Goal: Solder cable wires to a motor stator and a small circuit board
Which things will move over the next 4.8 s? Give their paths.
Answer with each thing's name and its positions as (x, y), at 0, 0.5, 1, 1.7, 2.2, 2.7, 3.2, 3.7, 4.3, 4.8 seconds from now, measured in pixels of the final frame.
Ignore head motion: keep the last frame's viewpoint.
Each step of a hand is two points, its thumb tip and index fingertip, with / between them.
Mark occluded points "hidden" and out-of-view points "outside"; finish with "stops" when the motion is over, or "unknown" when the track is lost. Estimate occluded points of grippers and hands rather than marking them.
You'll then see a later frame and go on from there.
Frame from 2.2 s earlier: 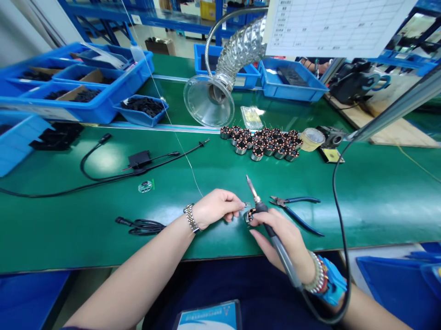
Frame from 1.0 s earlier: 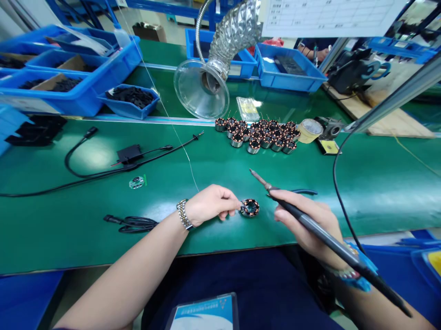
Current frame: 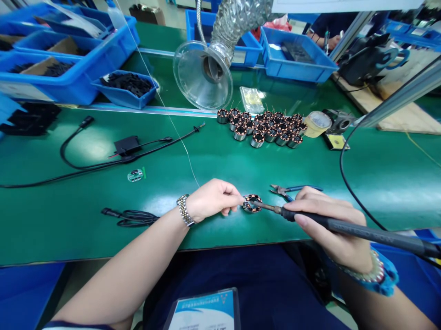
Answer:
soldering iron: (338, 226) (335, 225) (334, 225) (346, 220) (393, 186) (344, 148) (276, 215) (303, 212) (300, 211) (303, 217)
copper-wound motor stator: (252, 204) (252, 204) (252, 204) (252, 204) (252, 204) (252, 204) (253, 204) (273, 228) (273, 230) (272, 233)
bundled black cable: (136, 218) (136, 218) (136, 218) (136, 218) (136, 218) (136, 218) (158, 220) (138, 223) stops
thin solder wire: (187, 153) (186, 153) (187, 154) (188, 153) (196, 155) stops
left hand: (245, 202)/(241, 208) (246, 200)/(241, 207) (246, 200)/(240, 207) (245, 201)/(240, 207) (235, 187)/(230, 198) (228, 176)/(230, 158) (242, 204)/(245, 195) (244, 215)/(238, 226) stops
right hand: (294, 217)/(283, 210) (294, 219)/(283, 211) (297, 217)/(284, 208) (311, 214)/(303, 204) (351, 174)/(348, 167) (329, 134)/(330, 128) (255, 216)/(258, 197) (274, 211)/(270, 191) (273, 210)/(267, 192) (274, 219)/(274, 194)

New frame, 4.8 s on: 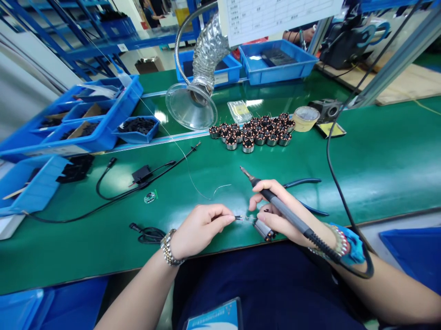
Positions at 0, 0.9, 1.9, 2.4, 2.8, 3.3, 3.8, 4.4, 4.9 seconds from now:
soldering iron: (283, 209) (272, 217) (269, 206) (270, 203) (268, 206) (277, 210) (275, 217) (269, 219) (289, 215)
copper-wound motor stator: (265, 229) (262, 213) (258, 214) (259, 214) (257, 212) (260, 215) (259, 213) (257, 213) (262, 214)
bundled black cable: (153, 236) (163, 236) (164, 235) (165, 235) (166, 235) (168, 234) (169, 235) (170, 236) (164, 235)
left hand: (235, 217)/(232, 226) (245, 219)/(245, 226) (249, 213)/(249, 222) (248, 213)/(250, 219) (247, 211)/(250, 218) (251, 212)/(252, 218) (252, 213)/(251, 218) (252, 214)/(252, 219) (226, 192)/(230, 189)
right hand: (259, 216)/(255, 192) (259, 212)/(254, 206) (252, 211)/(248, 198) (254, 209)/(250, 195) (255, 207)/(249, 196) (260, 210)/(256, 198) (260, 213)/(255, 203) (259, 212)/(252, 201) (273, 213)/(269, 197)

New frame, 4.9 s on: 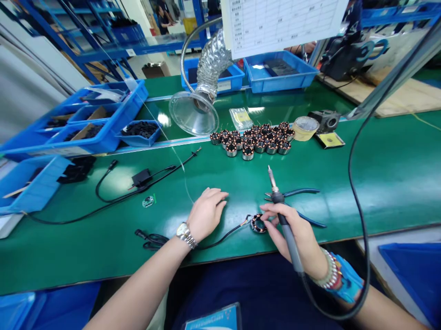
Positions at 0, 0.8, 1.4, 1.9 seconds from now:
soldering iron: (285, 226) (270, 223) (277, 227) (273, 230)
bundled black cable: (161, 242) (161, 242) (161, 242) (172, 250)
thin solder wire: (185, 182) (193, 180) (142, 151) (131, 184)
left hand: (223, 200)/(228, 196) (248, 213)/(245, 220) (194, 232)/(194, 221) (170, 252)/(170, 234)
right hand: (270, 223)/(266, 207) (259, 219)/(252, 205) (266, 228)/(260, 216) (262, 231)/(255, 223)

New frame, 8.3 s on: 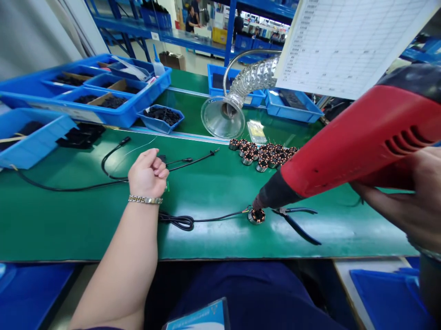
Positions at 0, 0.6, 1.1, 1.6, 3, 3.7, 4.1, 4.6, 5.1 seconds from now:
red heat gun: (358, 142) (341, 131) (323, 129) (333, 129) (315, 127) (321, 133) (344, 140) (349, 144) (328, 130)
right hand: (351, 180)/(378, 173) (350, 169)/(364, 140) (336, 161)/(347, 133) (342, 164)/(355, 140) (326, 159)/(341, 134) (335, 161)/(347, 139) (360, 176)/(373, 146) (367, 178)/(377, 149) (337, 164)/(352, 136)

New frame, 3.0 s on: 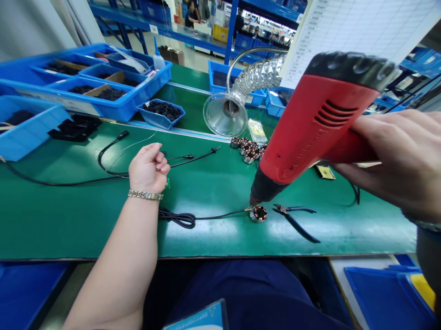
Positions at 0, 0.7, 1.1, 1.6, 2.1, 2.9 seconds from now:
red heat gun: (320, 126) (326, 132) (349, 139) (352, 144) (333, 129) (321, 127)
right hand: (330, 158)/(347, 134) (340, 161)/(352, 139) (363, 175)/(377, 146) (368, 177)/(380, 150) (340, 163)/(357, 136) (335, 162)/(353, 132)

